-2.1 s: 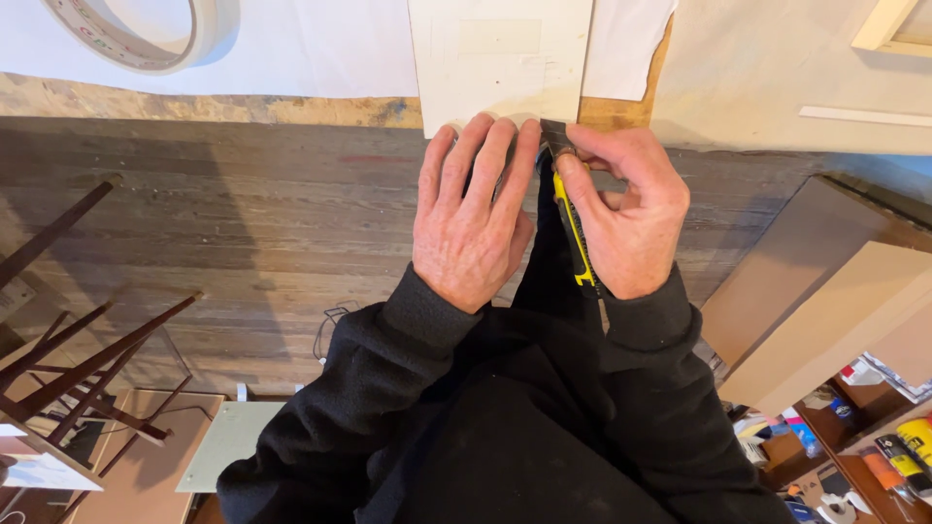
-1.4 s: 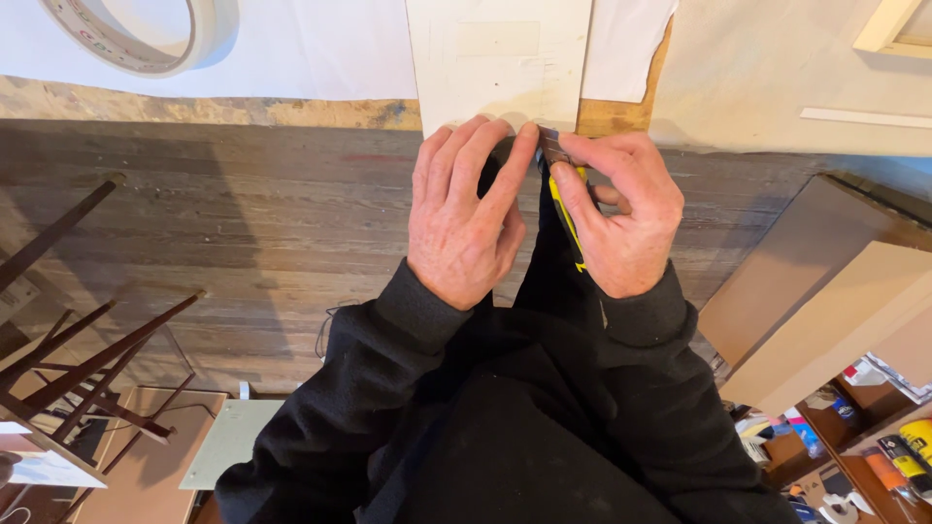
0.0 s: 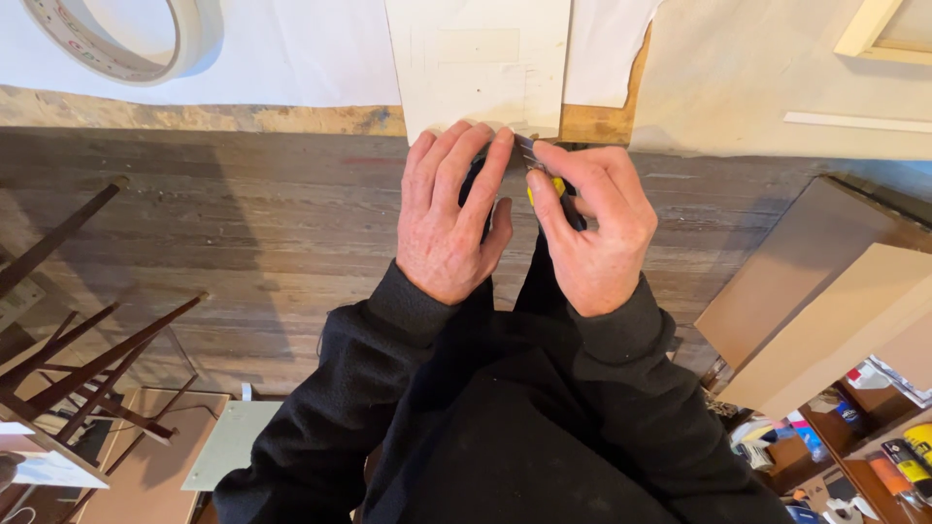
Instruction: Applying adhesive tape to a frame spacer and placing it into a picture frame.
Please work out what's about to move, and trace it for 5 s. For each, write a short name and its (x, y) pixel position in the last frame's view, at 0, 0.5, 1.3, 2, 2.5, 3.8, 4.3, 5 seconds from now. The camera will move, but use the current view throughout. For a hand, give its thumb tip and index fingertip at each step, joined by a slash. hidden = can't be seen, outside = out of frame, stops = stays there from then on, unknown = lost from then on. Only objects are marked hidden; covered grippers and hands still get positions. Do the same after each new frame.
yellow and black utility knife: (561, 199) (556, 200) (822, 288) (833, 281) (823, 275) (813, 274) outside outside
thin white spacer strip: (862, 122) (862, 122) (862, 122) (862, 122) outside outside (904, 211) (901, 226)
small piece of adhesive tape: hidden hidden (836, 200) (828, 200) (818, 193) hidden hidden hidden
left hand: (499, 203)/(505, 135) (523, 207)/(494, 145) (744, 264)/(796, 224) (771, 247)/(814, 204) (770, 244)/(826, 199) (784, 230)/(821, 189) (730, 232)/(807, 194) (732, 259)/(792, 202)
right hand: (531, 179)/(540, 151) (531, 183)/(543, 155) (830, 240)/(858, 225) (834, 241)/(856, 223) (826, 232)/(850, 213) (807, 227)/(838, 210) outside outside

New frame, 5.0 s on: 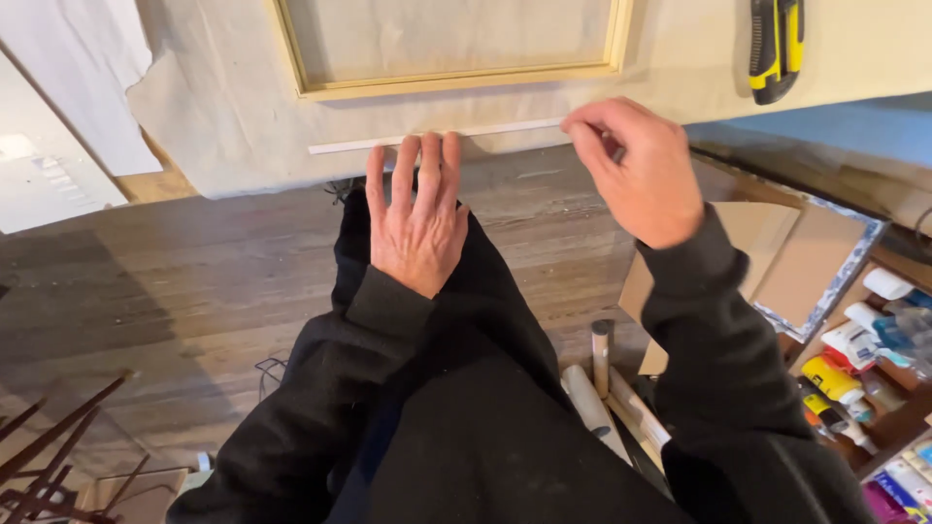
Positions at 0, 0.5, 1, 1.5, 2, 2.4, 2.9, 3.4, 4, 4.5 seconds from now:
thin white spacer strip: (463, 134) (454, 137) (439, 124) (449, 121) (438, 122) (455, 99) (463, 94) (463, 95) (374, 115) (404, 161)
left hand: (454, 206)/(450, 139) (455, 210)/(446, 139) (447, 208)/(444, 136) (446, 191)/(453, 134) (441, 190)/(445, 134) (459, 195)/(458, 141) (466, 193)/(468, 138) (464, 197)/(467, 141) (404, 130)/(405, 98) (396, 175)/(401, 153)
right hand: (580, 135)/(572, 130) (538, 121)/(535, 127) (563, 117)/(560, 119) (479, 111)/(479, 113) (499, 114)/(502, 114) (367, 111)/(370, 107) (370, 110)/(379, 107) (372, 101)/(376, 101) (534, 148)/(525, 143) (422, 180)/(448, 174)

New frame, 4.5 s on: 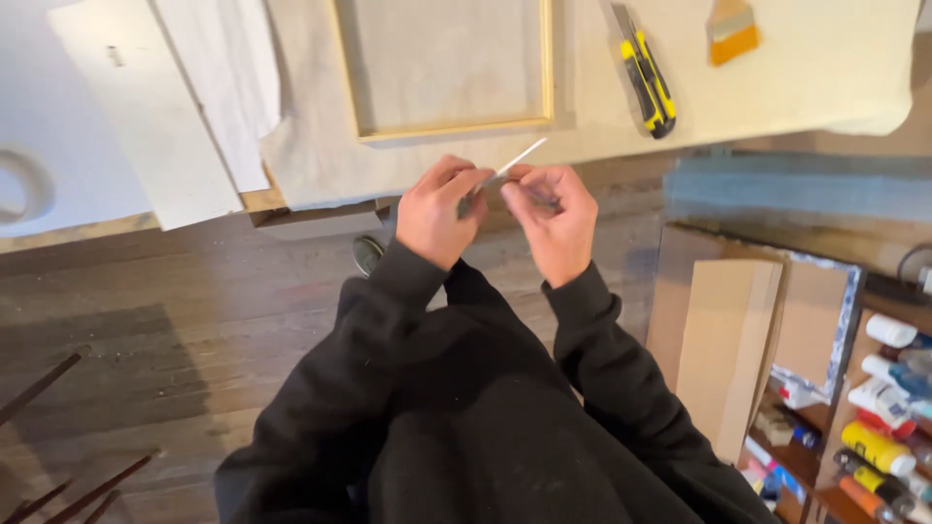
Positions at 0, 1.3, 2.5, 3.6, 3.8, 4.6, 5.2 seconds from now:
thin white spacer strip: (498, 175) (220, 256) (221, 280) (272, 286) (262, 280) (222, 293) (225, 289)
left hand: (481, 195)/(488, 179) (259, 283)/(204, 258) (255, 283)/(192, 259) (271, 284)/(246, 270) (270, 283)/(246, 265) (265, 302)/(264, 285) (266, 299)/(268, 286)
right hand: (505, 190)/(520, 188) (228, 259)/(210, 261) (213, 268)/(199, 262) (365, 249)/(365, 236) (319, 309)/(314, 287) (259, 312)/(246, 312) (265, 312)/(256, 310)

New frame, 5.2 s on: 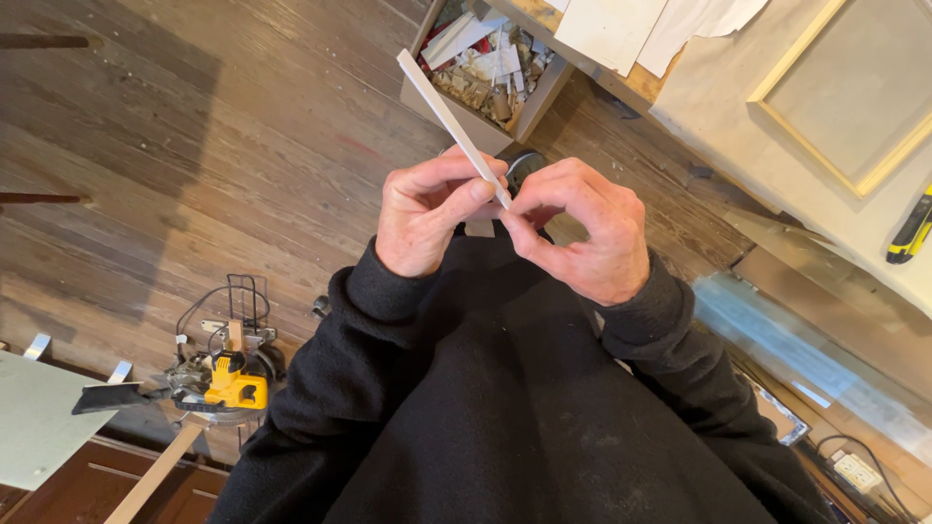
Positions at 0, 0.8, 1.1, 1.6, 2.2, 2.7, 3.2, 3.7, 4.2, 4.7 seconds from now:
thin white spacer strip: (466, 146) (422, 151) (398, 180) (427, 154) (410, 124) (419, 125) (413, 126) (424, 140) (293, 207) (511, 200)
left hand: (486, 183)/(495, 169) (421, 157)/(425, 137) (395, 192)/(399, 170) (421, 163)/(426, 141) (487, 210)/(495, 179) (492, 213)/(499, 184) (488, 214)/(494, 183) (475, 201)/(479, 170) (377, 260)/(369, 234) (467, 232)/(472, 219)
right hand: (507, 205)/(512, 201) (545, 128)/(544, 126) (551, 103)/(554, 94) (497, 244)/(512, 220) (516, 238)/(524, 237) (513, 243)/(518, 238) (512, 245)/(516, 238) (511, 235)/(511, 230) (547, 113)/(547, 110) (590, 230)/(594, 225)

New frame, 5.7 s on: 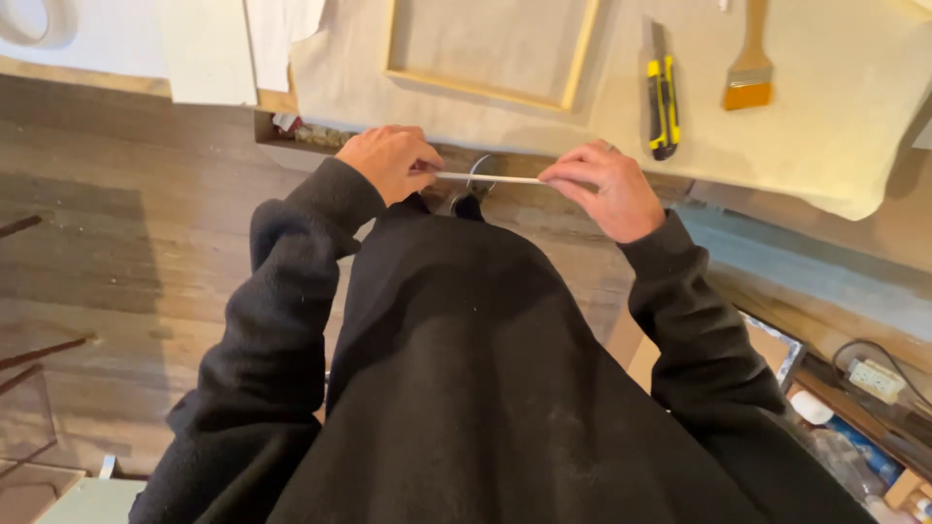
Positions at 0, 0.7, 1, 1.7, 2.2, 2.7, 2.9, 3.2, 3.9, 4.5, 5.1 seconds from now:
thin white spacer strip: (488, 178) (535, 139) (536, 139) (545, 124) (540, 119) (530, 119) (530, 116) (530, 116) (532, 124) (513, 124) (521, 129)
left hand: (428, 185)/(429, 170) (490, 196)/(494, 156) (496, 186)/(503, 138) (497, 116)/(504, 118) (498, 119)/(510, 116) (495, 119)/(510, 114) (501, 119)/(512, 113) (498, 119)/(511, 114) (484, 115)/(492, 121) (508, 120)/(511, 120) (505, 126)/(506, 130)
right hand: (553, 191)/(548, 183) (620, 158)/(618, 149) (615, 154)/(612, 145) (606, 131)/(599, 131) (600, 128)/(596, 130) (613, 148)/(615, 125) (602, 143)/(601, 127) (601, 140)/(600, 126) (597, 150)/(600, 138) (518, 144)/(514, 124) (533, 148)/(526, 135)

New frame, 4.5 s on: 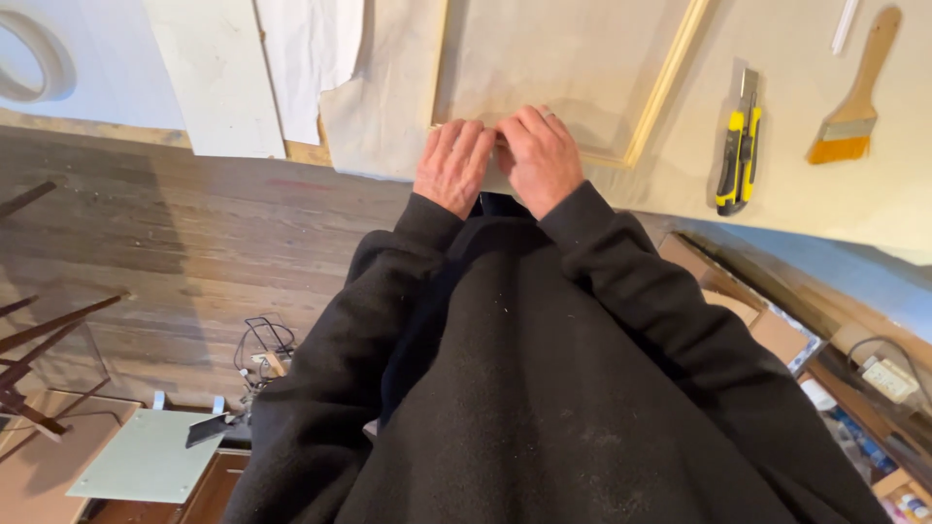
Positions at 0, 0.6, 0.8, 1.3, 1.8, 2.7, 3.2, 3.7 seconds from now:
thin white spacer strip: (497, 135) (506, 140) (505, 139) (527, 146) (528, 161) (608, 51) outside outside
light wooden picture frame: (559, 61) (559, 61) (559, 61) (559, 61) (559, 61) (517, 67) (491, 45) (497, 56)
left hand: (489, 135)/(493, 133) (486, 141)/(488, 144) (481, 141)/(485, 141) (477, 135)/(482, 139) (492, 186)/(496, 172) (464, 154)/(419, 112) (425, 110)/(386, 61) (413, 140)/(381, 89)
right hand: (506, 151)/(499, 132) (521, 156)/(512, 144) (517, 149)/(509, 140) (593, 165)/(596, 159) (592, 132)/(609, 108) (590, 95)/(614, 72) (558, 97)/(586, 68) (747, 5)/outside

